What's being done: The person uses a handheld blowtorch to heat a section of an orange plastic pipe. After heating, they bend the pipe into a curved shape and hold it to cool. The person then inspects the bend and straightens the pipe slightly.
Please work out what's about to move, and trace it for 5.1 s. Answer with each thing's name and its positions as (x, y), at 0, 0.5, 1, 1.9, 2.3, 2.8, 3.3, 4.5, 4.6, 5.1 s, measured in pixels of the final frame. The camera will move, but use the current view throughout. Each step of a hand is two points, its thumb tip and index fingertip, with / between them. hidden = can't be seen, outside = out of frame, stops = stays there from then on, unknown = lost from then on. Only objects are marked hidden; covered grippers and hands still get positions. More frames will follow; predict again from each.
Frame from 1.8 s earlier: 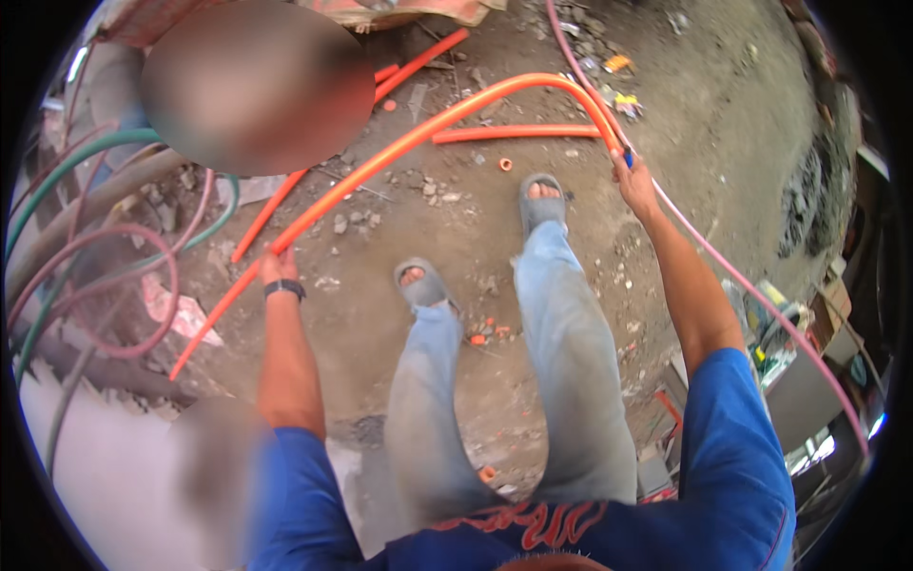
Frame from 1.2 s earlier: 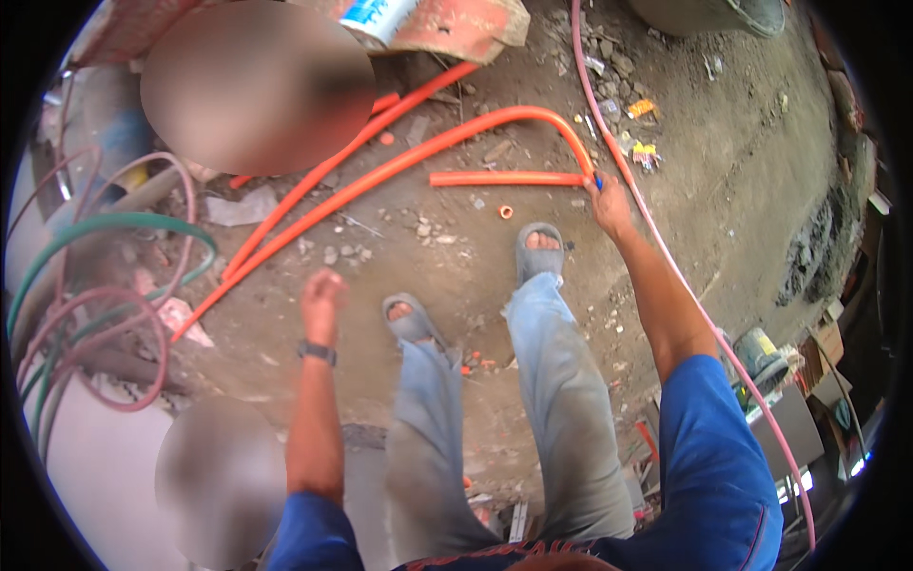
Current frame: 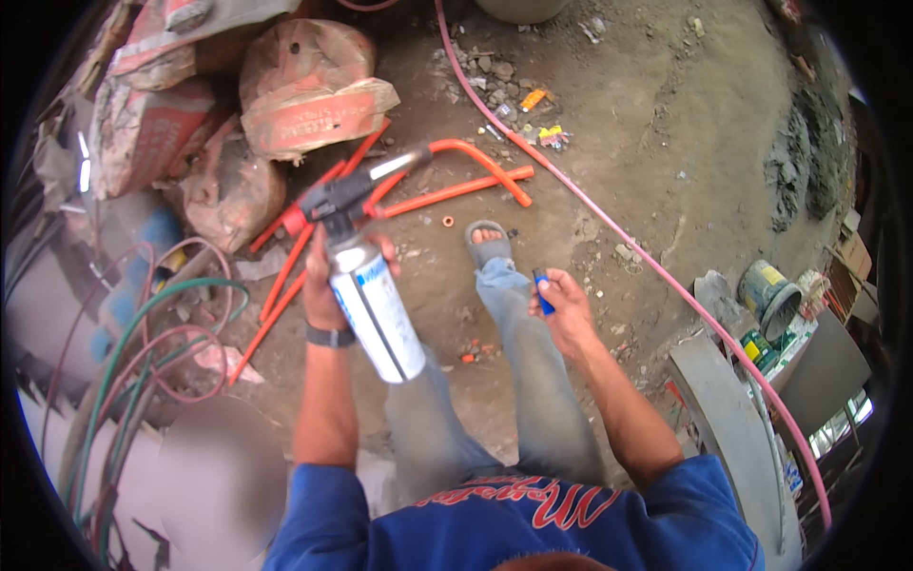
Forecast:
long bent orange plastic pipe: (385, 187) (385, 187) (385, 187) (385, 187) (385, 187) (385, 187) (385, 187) (385, 187) (442, 126) (368, 113)
blowtorch with blue and white gas canister: (368, 293) (374, 275) (376, 229) (357, 264) (357, 265) (336, 269) (385, 227) (544, 234) (543, 236) (549, 264)
small blue lighter: (544, 293) (454, 228) (441, 187) (405, 229) (396, 219) (438, 156) (431, 175) stops
left hand: (309, 254)/(366, 201) (275, 267)/(331, 231) (301, 223)/(337, 204) (294, 250)/(337, 249) (286, 259)/(330, 252) (262, 280)/(295, 258) (314, 235)/(343, 224) (449, 143)/(439, 120) (446, 136)/(438, 117) (387, 151)/(383, 148)
right hand: (542, 281)/(541, 277) (449, 199)/(448, 217) (419, 183)/(441, 179) (390, 229)/(405, 216) (381, 221)/(395, 209) (432, 165)/(440, 156) (398, 220)/(400, 203) (568, 232)/(566, 219) (571, 233)/(568, 222) (566, 294)/(571, 254)

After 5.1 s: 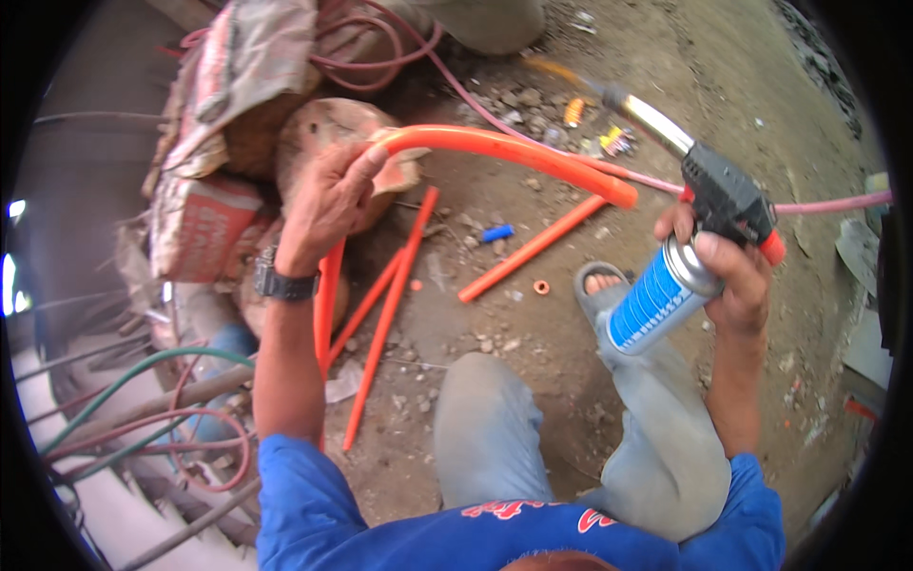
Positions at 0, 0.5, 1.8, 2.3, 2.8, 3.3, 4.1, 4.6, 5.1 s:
long bent orange plastic pipe: (374, 146) (279, 180) (314, 179) (319, 186) (334, 188) (337, 188) (332, 187) (336, 189) (356, 189)
blowtorch with blue and white gas canister: (676, 277) (561, 269) (562, 253) (555, 253) (536, 274) (546, 257) (536, 271) (537, 273) (584, 262)
left hand: (380, 150)/(388, 162) (310, 160)/(301, 141) (346, 167)/(339, 141) (358, 168)/(350, 142) (371, 177)/(358, 148) (372, 177)/(360, 148) (370, 176)/(357, 148) (373, 175)/(360, 149) (391, 184)/(379, 151)
right hand: (710, 242)/(682, 185) (549, 224)/(528, 188) (556, 174)/(545, 173) (550, 187)/(540, 190) (531, 203)/(520, 203) (547, 186)/(537, 189) (534, 208)/(522, 210) (529, 212)/(520, 203) (572, 170)/(559, 172)

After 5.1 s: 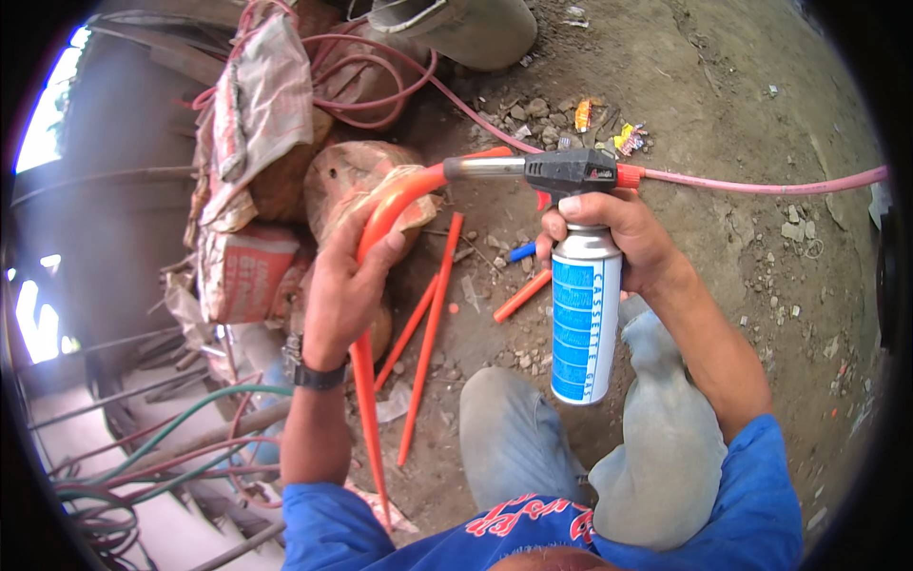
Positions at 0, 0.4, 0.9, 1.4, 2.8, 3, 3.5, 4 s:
long bent orange plastic pipe: (369, 240) (397, 237) (422, 236) (522, 277) (530, 392) stops
blowtorch with blue and white gas canister: (585, 293) (615, 282) (638, 265) (715, 130) (520, 7) (489, 23) (436, 22) (540, 41)
left hand: (397, 236)/(384, 203) (415, 238)/(408, 206) (431, 237)/(439, 232) (537, 286)/(507, 249) (585, 326)/(556, 279) stops
right hand: (563, 200)/(553, 202) (594, 180)/(575, 184) (610, 179)/(593, 179) (664, 82)/(651, 81) (503, 168)/(462, 152) (455, 172)/(423, 146) (421, 164)/(399, 142) (494, 207)/(456, 175)

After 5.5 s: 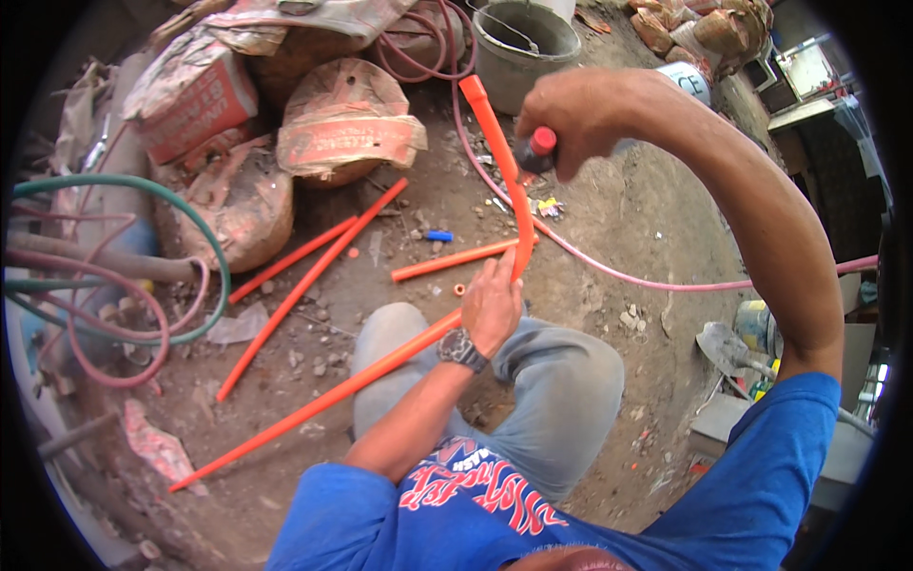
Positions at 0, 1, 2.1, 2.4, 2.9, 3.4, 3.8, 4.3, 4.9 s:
long bent orange plastic pipe: (448, 323) (447, 320) (443, 321) (440, 318) (438, 320) (442, 318) (438, 319) (344, 167) (322, 204)
blowtorch with blue and white gas canister: (616, 128) (615, 131) (618, 142) (626, 153) (646, 174) (608, 91) (609, 148) (541, 267) (544, 255)
left hand: (516, 283)/(512, 247) (516, 281)/(511, 247) (512, 279)/(506, 248) (511, 275)/(503, 246) (511, 274)/(503, 249) (514, 275)/(507, 254) (514, 274)/(505, 256) (397, 169)/(376, 152) (391, 198)/(374, 169)
right hand: (576, 174)/(553, 154) (571, 178)/(541, 163) (570, 168)/(541, 147) (586, 198)/(557, 179) (592, 196)/(564, 171) (541, 170)/(523, 153) (559, 180)/(535, 157) (560, 204)/(551, 202) (527, 173)/(521, 181)

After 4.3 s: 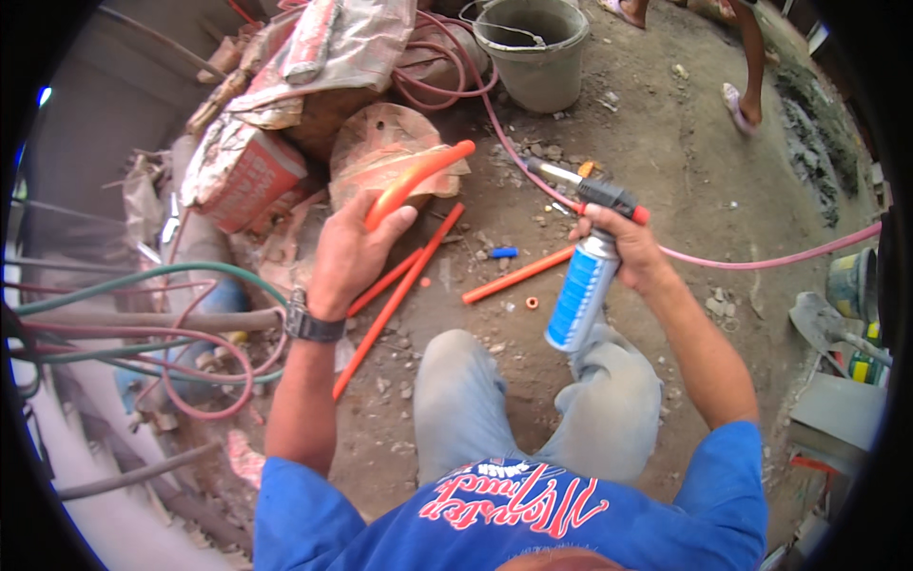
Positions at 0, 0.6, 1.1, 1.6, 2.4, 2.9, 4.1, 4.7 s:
long bent orange plastic pipe: (375, 218) (364, 254) (365, 269) (368, 266) (328, 383) (328, 383) (315, 182) (375, 266)
blowtorch with blue and white gas canister: (586, 277) (571, 271) (582, 241) (581, 248) (427, 247) (444, 248) (491, 231) (493, 226)
left hand: (413, 214)/(397, 201) (409, 244)/(391, 219) (405, 258)/(387, 229) (407, 261)/(389, 228) (462, 284)/(417, 228) (472, 282)/(427, 235) (330, 160)/(338, 193) (412, 215)/(407, 250)
right hand: (592, 207)/(586, 205) (540, 186)/(541, 193) (539, 167)/(544, 177) (532, 171)/(531, 176) (429, 220)/(447, 183) (467, 186)/(472, 209) (536, 217)/(529, 225) (549, 214)/(534, 219)

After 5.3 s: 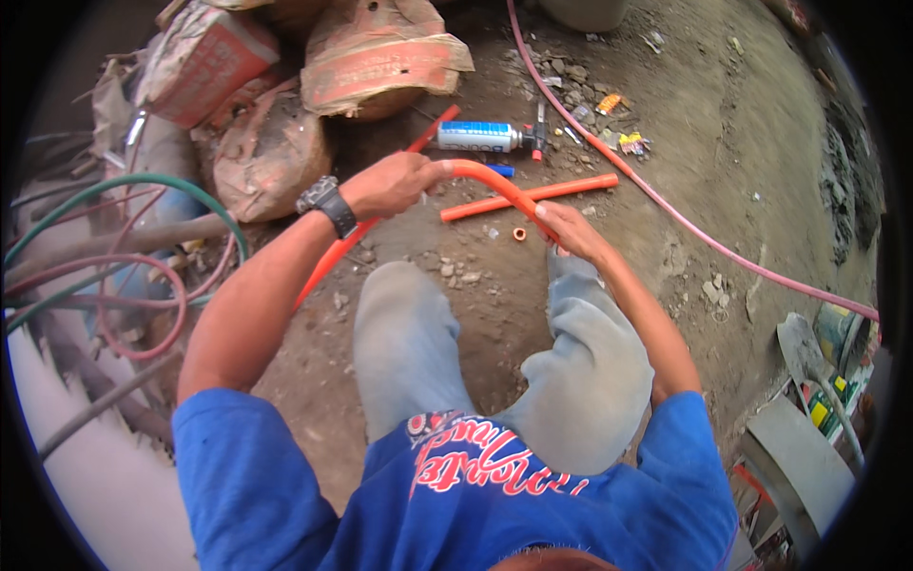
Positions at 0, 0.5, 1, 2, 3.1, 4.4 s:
long bent orange plastic pipe: (374, 218) (374, 231) (371, 234) (371, 235) (400, 238) (416, 227)
left hand: (454, 162)/(425, 192) (441, 183)/(417, 212) (442, 187)/(417, 213) (439, 183)/(417, 207) (462, 207)/(449, 217) (520, 207)/(496, 224)
right hand: (536, 209)/(530, 224) (524, 221)/(526, 241) (521, 225)/(522, 240) (517, 233)/(526, 238) (523, 243)/(538, 239) (524, 241)/(537, 237)

